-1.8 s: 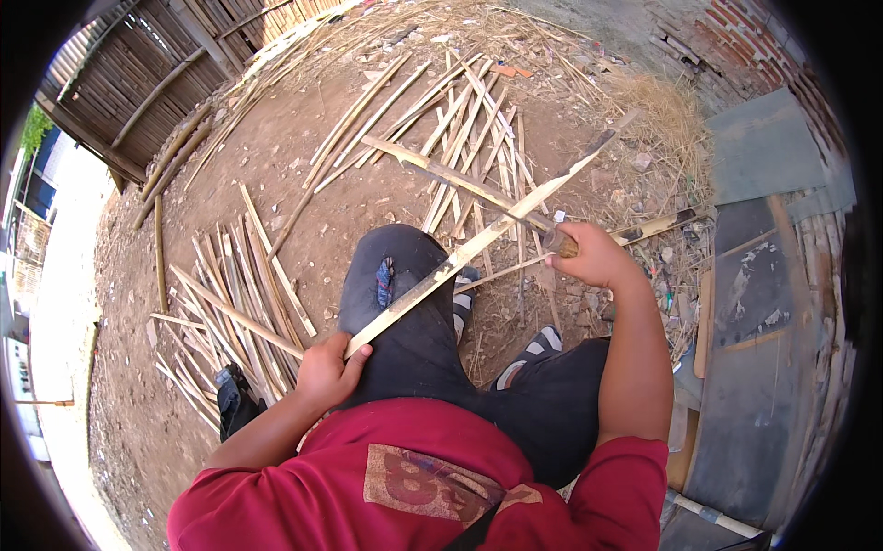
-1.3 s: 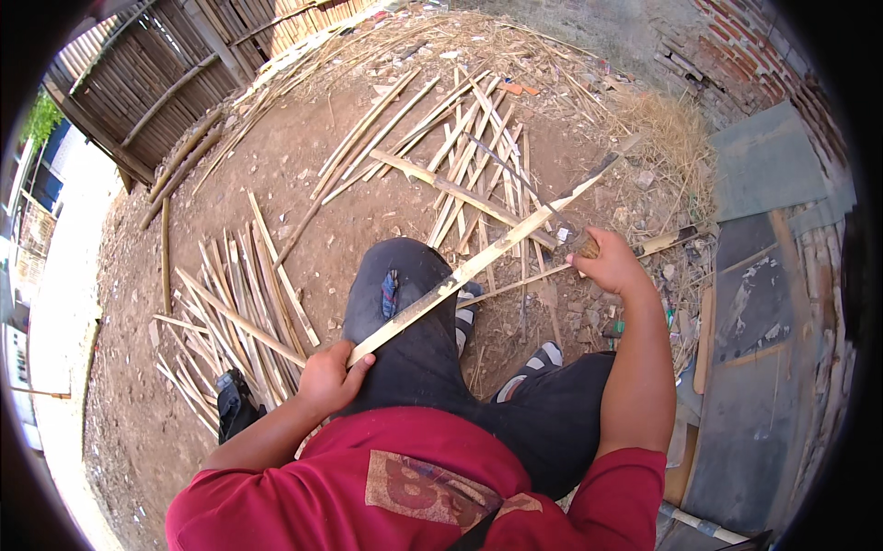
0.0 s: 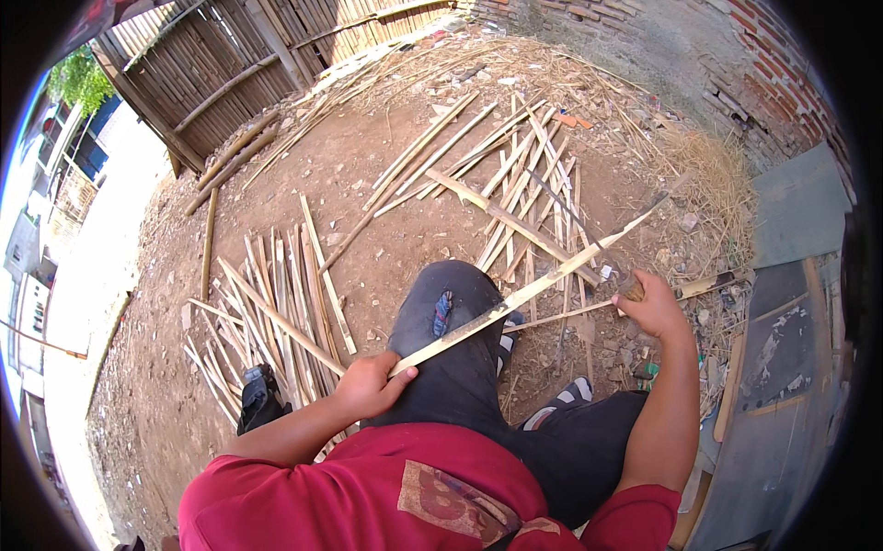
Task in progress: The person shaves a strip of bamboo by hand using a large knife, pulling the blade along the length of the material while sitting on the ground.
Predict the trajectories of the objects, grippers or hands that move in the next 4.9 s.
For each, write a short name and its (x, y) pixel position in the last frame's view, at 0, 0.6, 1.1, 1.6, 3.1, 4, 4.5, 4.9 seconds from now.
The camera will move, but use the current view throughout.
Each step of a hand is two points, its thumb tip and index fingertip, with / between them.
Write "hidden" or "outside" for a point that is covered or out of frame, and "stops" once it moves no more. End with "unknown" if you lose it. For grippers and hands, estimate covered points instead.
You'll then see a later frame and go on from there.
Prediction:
large knife with wooden handle: (585, 231) (572, 245) (611, 224) (591, 229) (535, 274) (525, 275) (581, 239) (563, 246)
long bamboo strip with dark patches: (524, 293) (530, 294) (545, 291) stops
right hand: (610, 303)/(618, 287) (608, 316)/(615, 297) (624, 299)/(633, 279) (617, 301)/(628, 284) (597, 319)/(604, 294) (591, 320)/(601, 290) (617, 304)/(625, 280) (611, 306)/(617, 284)

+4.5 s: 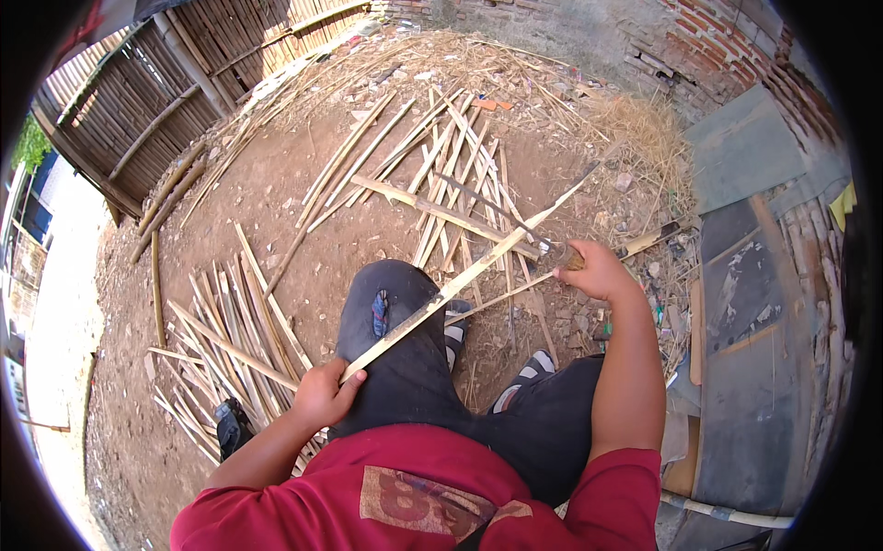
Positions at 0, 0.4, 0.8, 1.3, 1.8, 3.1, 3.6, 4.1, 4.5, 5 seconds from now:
large knife with wooden handle: (506, 216) (488, 226) (507, 212) (535, 201) (495, 218) (509, 208) (494, 217) (460, 254) (499, 213) (451, 248)
long bamboo strip with dark patches: (475, 269) (476, 267) (477, 268) (480, 268) (475, 265) (483, 262) (483, 262) (480, 261) (486, 265) (479, 249)
right hand: (553, 273)/(559, 248) (547, 276)/(550, 254) (548, 273)/(554, 250) (555, 263)/(565, 240) (541, 279)/(549, 256) (548, 273)/(554, 253) (546, 276)/(552, 253) (539, 283)/(538, 266) (547, 273)/(552, 258) (528, 285)/(533, 265)

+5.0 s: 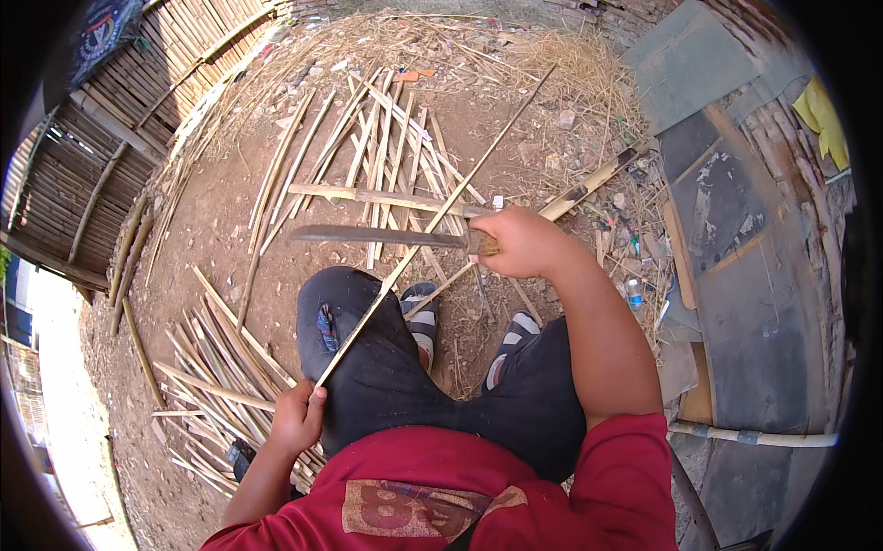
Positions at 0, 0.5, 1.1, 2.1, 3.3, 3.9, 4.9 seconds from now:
large knife with wooden handle: (395, 237) (383, 276) (452, 167) (449, 167) (498, 174) (407, 253) (592, 93)
long bamboo strip with dark patches: (428, 230) (423, 229) (420, 214) (425, 221) (450, 254) (443, 235) (460, 229)
left hand: (325, 388)/(314, 403) (324, 388)/(314, 402) (324, 384)/(315, 399) (322, 385)/(313, 397) (328, 389)/(312, 391) (325, 393)/(312, 395) (330, 411)/(312, 412)
right hand: (486, 257)/(487, 234) (477, 263)/(475, 242) (500, 239)/(506, 223) (505, 227)/(502, 205) (535, 233)/(544, 207) (507, 263)/(509, 232) (547, 189)/(554, 187)

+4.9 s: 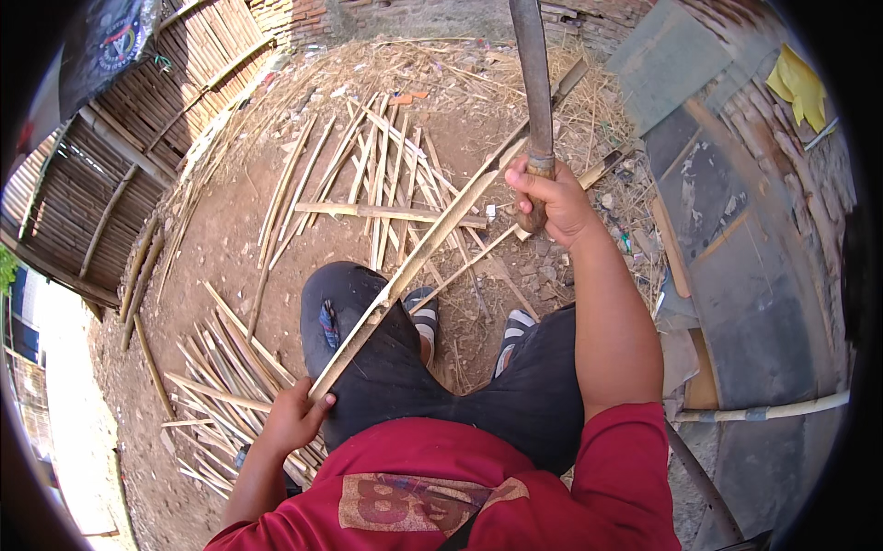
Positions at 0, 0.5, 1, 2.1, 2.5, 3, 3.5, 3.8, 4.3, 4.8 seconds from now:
large knife with wooden handle: (537, 90) (406, 250) (387, 269) (461, 158) (474, 148) (399, 204) (378, 231) (428, 179) (427, 168) (404, 228)
long bamboo strip with dark patches: (443, 226) (418, 218) (418, 227) (422, 236) (421, 236) (402, 231) (405, 229) (401, 235) (408, 233) (416, 234)
left hand: (331, 396)/(314, 400) (323, 385)/(323, 403) (323, 383)/(320, 398) (325, 382)/(317, 395) (324, 379)/(317, 394) (316, 377)/(318, 399) (315, 379)/(315, 402) (314, 374)/(315, 404) (313, 376)/(314, 405) (321, 388)/(314, 402)
right hand: (507, 176)/(515, 175) (483, 264)/(485, 238) (471, 269)/(468, 241) (499, 215)/(502, 199) (502, 210)/(512, 187) (470, 241)/(466, 224) (468, 242)/(462, 220) (481, 225)/(479, 209) (488, 217)/(485, 202) (485, 238)/(482, 208)

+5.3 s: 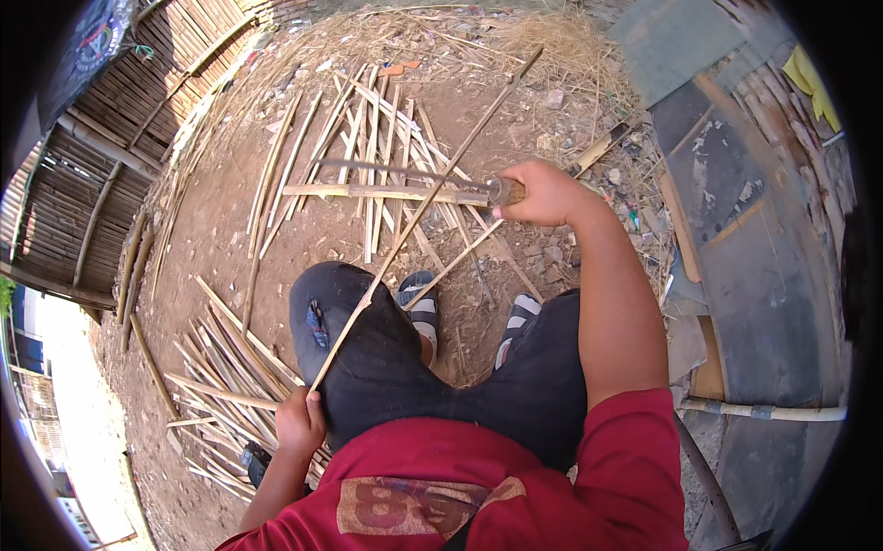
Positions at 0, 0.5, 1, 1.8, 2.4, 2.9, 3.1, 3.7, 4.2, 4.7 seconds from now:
large knife with wooden handle: (419, 174) (456, 142) (530, 121) (582, 111) (507, 115) (483, 145) (514, 125) (478, 151) (438, 174) (470, 134)
long bamboo strip with dark patches: (415, 218) (430, 225) (447, 242) (443, 248) (418, 233) (420, 251) (426, 242) (422, 249) (415, 236) (408, 237)
left hand: (315, 391)/(311, 402) (321, 394)/(312, 404) (324, 391)/(312, 398) (319, 389)/(308, 400) (302, 400)/(294, 407) (296, 398)/(287, 403) (298, 396)/(289, 399) (296, 395)/(286, 399) (291, 399)/(285, 402) (290, 402)/(284, 405)
right hand: (499, 217)/(507, 192) (524, 193)/(528, 175) (567, 179)/(579, 151) (594, 173)/(601, 157) (559, 184)/(555, 155) (557, 186)/(548, 159) (568, 188)/(563, 161) (555, 190)/(547, 163) (543, 183)/(535, 169) (554, 175)/(550, 151)

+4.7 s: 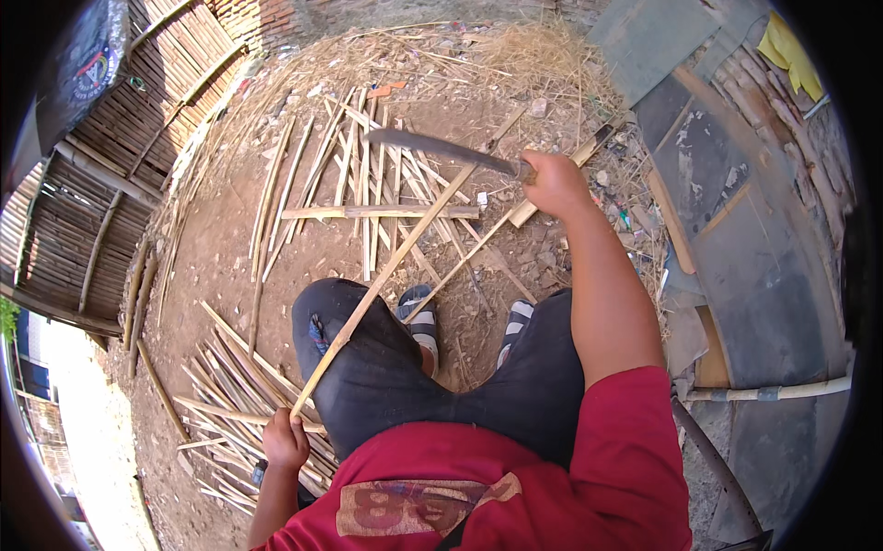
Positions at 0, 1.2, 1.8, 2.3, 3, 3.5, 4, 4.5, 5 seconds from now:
large knife with wooden handle: (453, 150) (465, 138) (450, 160) (396, 202) (396, 182) (378, 189) (346, 263) (367, 255) (398, 221)
long bamboo strip with dark patches: (402, 252) (395, 252) (397, 257) (390, 245) (377, 237) (377, 236) (374, 231) (390, 248) (393, 262)
left hand: (296, 415)/(292, 419) (296, 417)/(289, 421) (292, 414)/(286, 415) (295, 411)/(292, 420) (308, 403)/(312, 421) (303, 406)/(309, 430) (304, 409)/(318, 435) (310, 404)/(320, 428) (310, 397)/(318, 427)
right hand: (535, 181)/(530, 159) (523, 192)/(518, 168) (522, 192)/(511, 166) (487, 218)/(480, 194) (466, 222)/(458, 198) (457, 229)/(449, 210) (440, 253)/(431, 236) (449, 256)/(441, 239) (470, 236)/(460, 222)

